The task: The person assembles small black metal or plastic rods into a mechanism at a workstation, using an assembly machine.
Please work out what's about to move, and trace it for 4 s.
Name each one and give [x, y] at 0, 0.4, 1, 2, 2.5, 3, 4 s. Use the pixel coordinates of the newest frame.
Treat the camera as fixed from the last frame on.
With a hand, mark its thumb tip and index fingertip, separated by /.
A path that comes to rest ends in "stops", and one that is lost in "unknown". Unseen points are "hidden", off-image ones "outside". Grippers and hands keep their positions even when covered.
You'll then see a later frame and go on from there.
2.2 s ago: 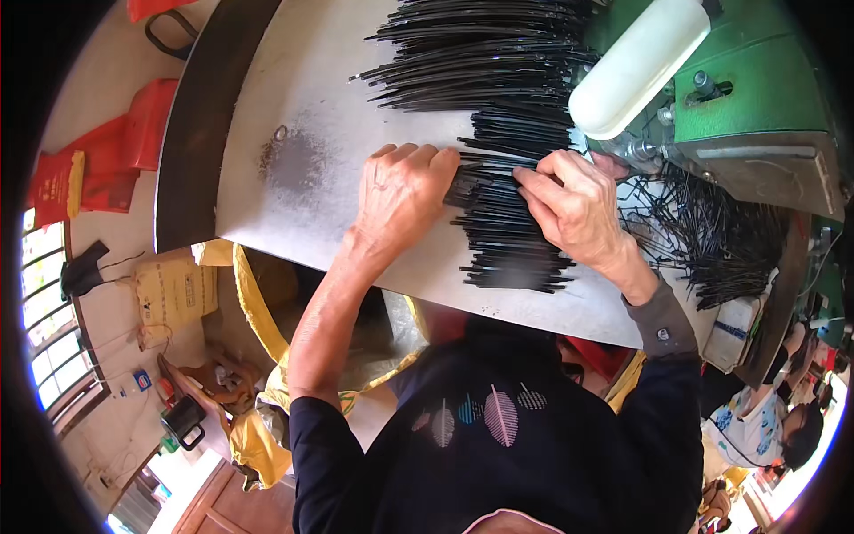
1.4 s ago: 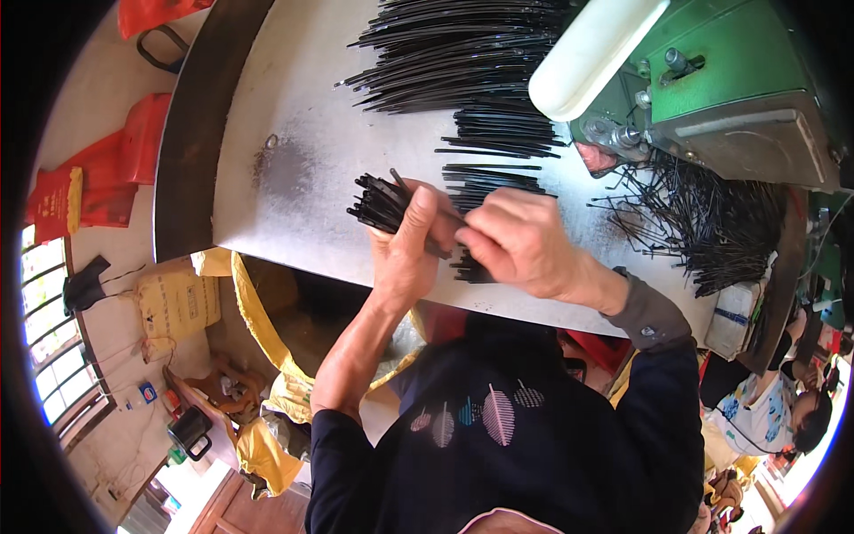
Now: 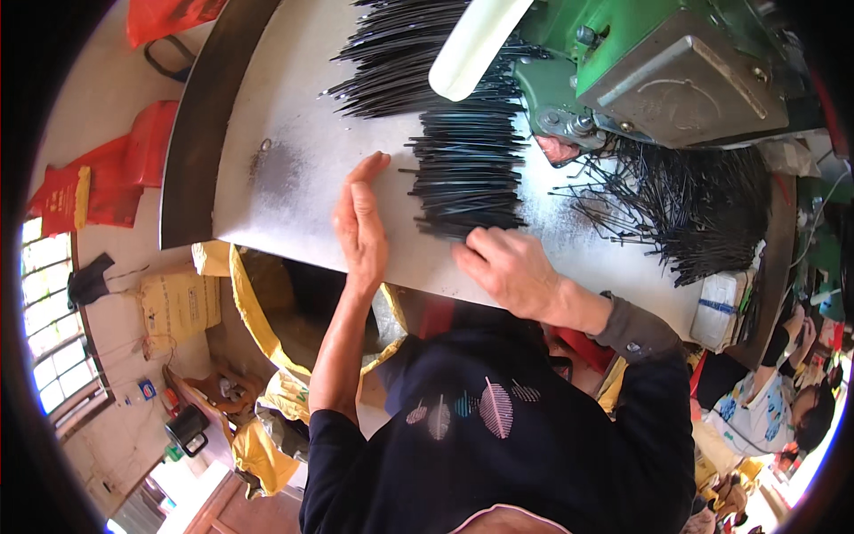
bundle of short black rods: [467, 200] [465, 160] [469, 168] stops
left hand: [374, 180]/[376, 156] [345, 156]/[369, 129] [354, 157]/[380, 138] [327, 124]/[350, 109] [356, 146]/[363, 142] [400, 235]/[378, 213] [431, 229]/[433, 217]
right hand: [472, 268]/[470, 260] [477, 222]/[463, 209] [498, 231]/[493, 216] [544, 377]/[564, 358] [505, 374]/[539, 361] [538, 342]/[536, 343] [539, 327]/[533, 333]

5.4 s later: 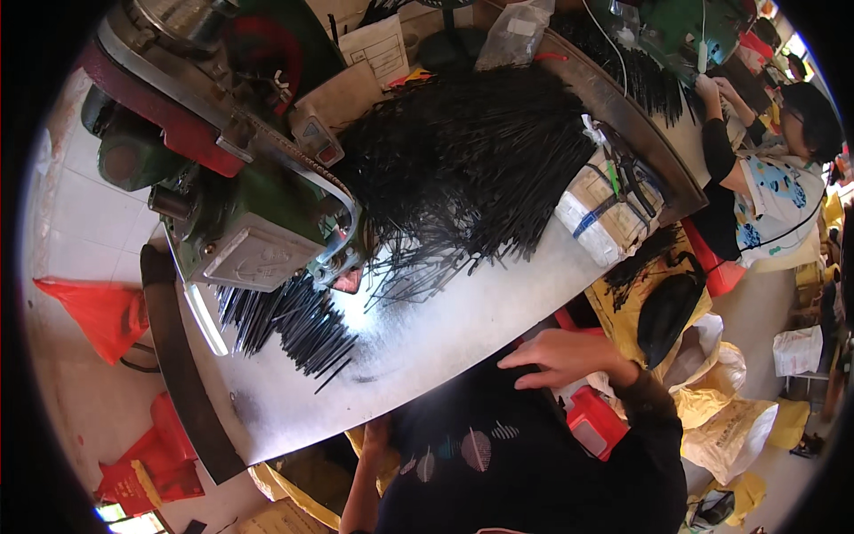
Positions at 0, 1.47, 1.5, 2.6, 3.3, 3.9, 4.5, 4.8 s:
large stack of black rods with fittings: [514, 160] [514, 160] [514, 160] [496, 178] [504, 178] [493, 173] stops
left hand: [385, 428]/[382, 413] [451, 240]/[450, 228] [452, 239]/[450, 227] [436, 183]/[428, 171] [376, 113]/[382, 119] [394, 96]/[398, 111] [414, 202]/[406, 187] [410, 204]/[401, 187]
right hand: [519, 382]/[504, 362] [411, 92]/[429, 97] [411, 94]/[432, 98] [425, 110]/[437, 101] [438, 88]/[446, 94] [426, 97]/[445, 106] [427, 96]/[456, 107] [433, 99]/[456, 107]

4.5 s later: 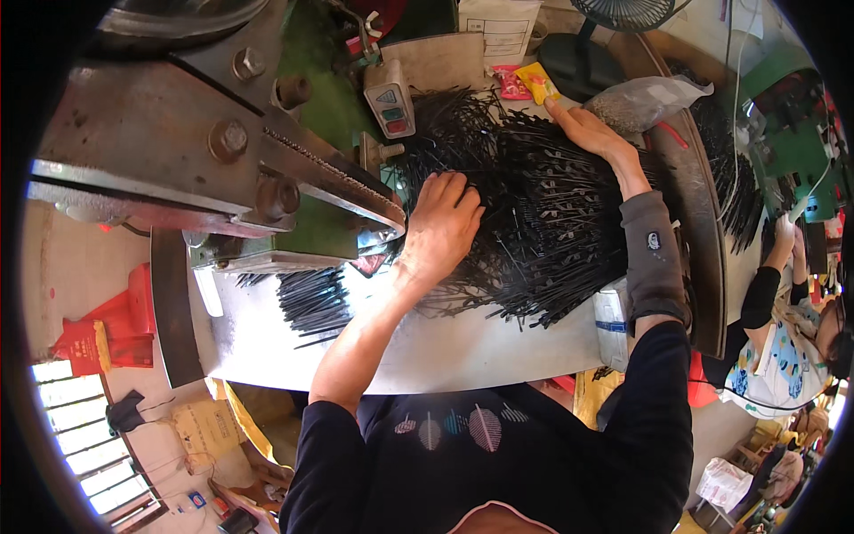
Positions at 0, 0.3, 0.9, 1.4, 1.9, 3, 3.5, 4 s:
large stack of black rods with fittings: [560, 220] [562, 218] [577, 229] [574, 231] [578, 225] [575, 222] stops
left hand: [475, 212]/[476, 194] [471, 212]/[471, 192] [534, 135]/[550, 151] [505, 164]/[504, 135] [491, 207]/[500, 168] [504, 211]/[501, 191] [502, 319]/[507, 268] [527, 304]/[530, 275]
right hand: [541, 104]/[561, 122] [546, 112]/[561, 123] [558, 125]/[569, 137] [560, 132]/[574, 143] [564, 133]/[577, 146] [561, 128]/[570, 134] [564, 126]/[572, 134] [561, 127]/[562, 131]

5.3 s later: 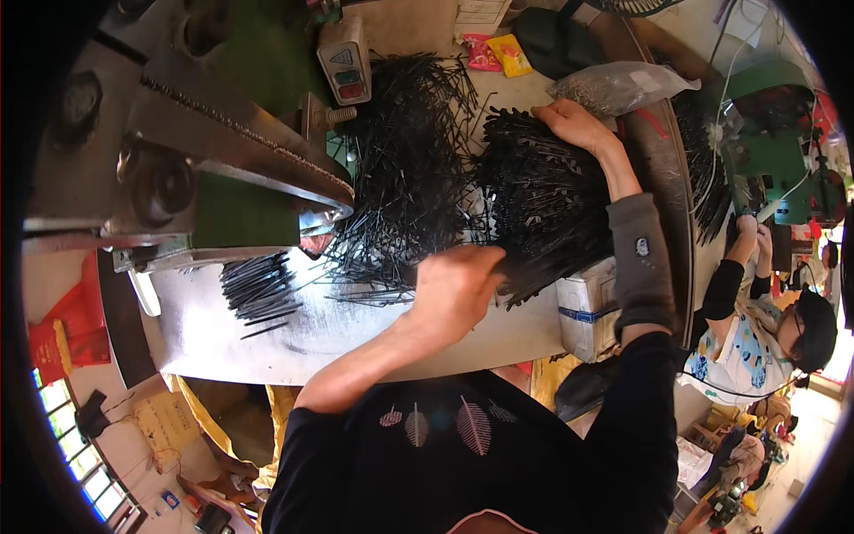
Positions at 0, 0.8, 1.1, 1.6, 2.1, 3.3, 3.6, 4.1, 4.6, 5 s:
large stack of black rods with fittings: [544, 200] [550, 220] [557, 218] [559, 208] [561, 214] [533, 228] stops
clear plastic bag of small parts: [621, 87] [621, 87] [621, 87] [596, 78] [622, 131] [632, 152] stops
left hand: [496, 269]/[495, 249] [592, 135]/[550, 117] [589, 184]/[547, 112] [585, 178]/[536, 133] [590, 182]/[543, 143] [419, 391]/[411, 381] [354, 378]/[346, 374] [265, 339]/[262, 340] [169, 382]/[162, 378] [199, 374]/[195, 377]
right hand: [534, 107]/[544, 123] [545, 133]/[547, 130] [593, 103]/[595, 88] [656, 98]/[650, 55] [639, 164]/[638, 158] [420, 307]/[411, 277] [406, 337]/[400, 323] stops

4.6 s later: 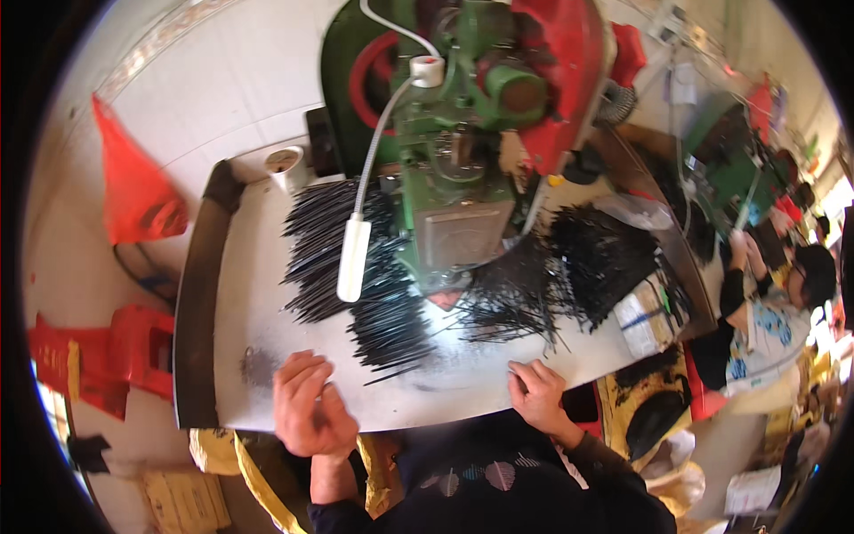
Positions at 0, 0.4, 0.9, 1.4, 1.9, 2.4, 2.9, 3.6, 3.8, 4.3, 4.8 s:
white mug: [288, 171] [288, 171] [288, 171] [288, 171] [288, 171] [288, 171] [288, 171] [289, 173] [256, 206] [344, 393] [388, 361]
round wooden mug lid: [282, 160] [282, 160] [282, 160] [282, 160] [282, 160] [282, 160] [282, 160] [282, 160] [247, 197] [320, 391] [411, 354]
left hand: [331, 376]/[329, 367] [360, 380]/[363, 376] [326, 512]/[318, 464] outside outside/[215, 516] outside [239, 295]/[237, 280] [288, 180]/[293, 194] [259, 222]/[263, 240] [336, 422]/[350, 436] [371, 405]/[375, 397]
right hand: [516, 373]/[516, 365] [514, 374]/[514, 367] [529, 372]/[524, 355] [701, 523]/[696, 507] [646, 459]/[618, 429] [636, 463]/[603, 428] [459, 369]/[448, 355] [453, 385]/[447, 383] [447, 376]/[442, 375] [369, 391]/[351, 362] [448, 358]/[449, 348]

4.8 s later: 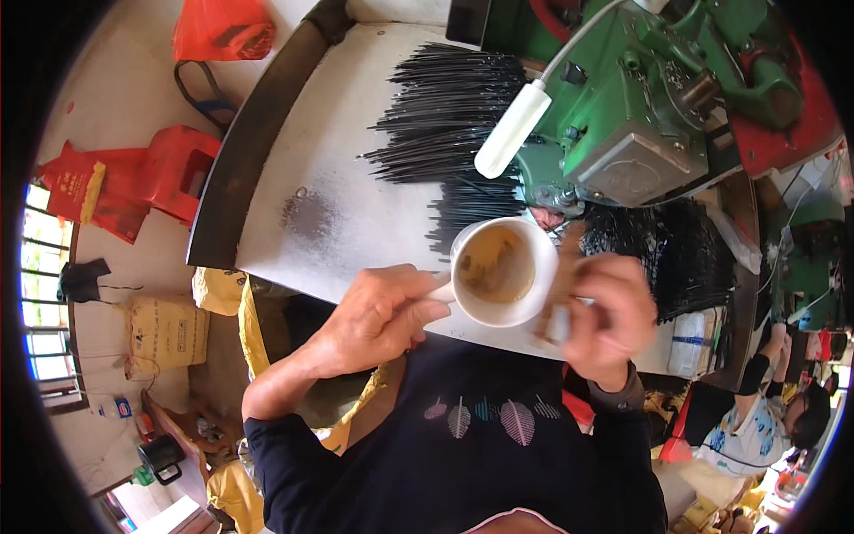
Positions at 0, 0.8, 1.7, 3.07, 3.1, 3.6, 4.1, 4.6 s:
white mug: [503, 272] [744, 385] [770, 403] [389, 106] [391, 83] [424, 27] [418, 39] hidden
round wooden mug lid: [560, 283] [571, 266] [554, 265] [379, 79] [383, 59] [423, 11] hidden hidden
left hand: [441, 309]/[445, 301] [455, 445]/[407, 410] outside/[521, 516] [359, 141]/[365, 172] [362, 116]/[366, 146] [412, 35]/[411, 51] [355, 86]/[361, 91] [451, 289]/[448, 287]
right hand: [566, 297]/[578, 288] [556, 297]/[563, 293] [530, 300]/[543, 288] [505, 300]/[501, 289] [509, 309]/[506, 298] [521, 342]/[521, 330] [515, 329]/[514, 315] [576, 262]/[571, 245]

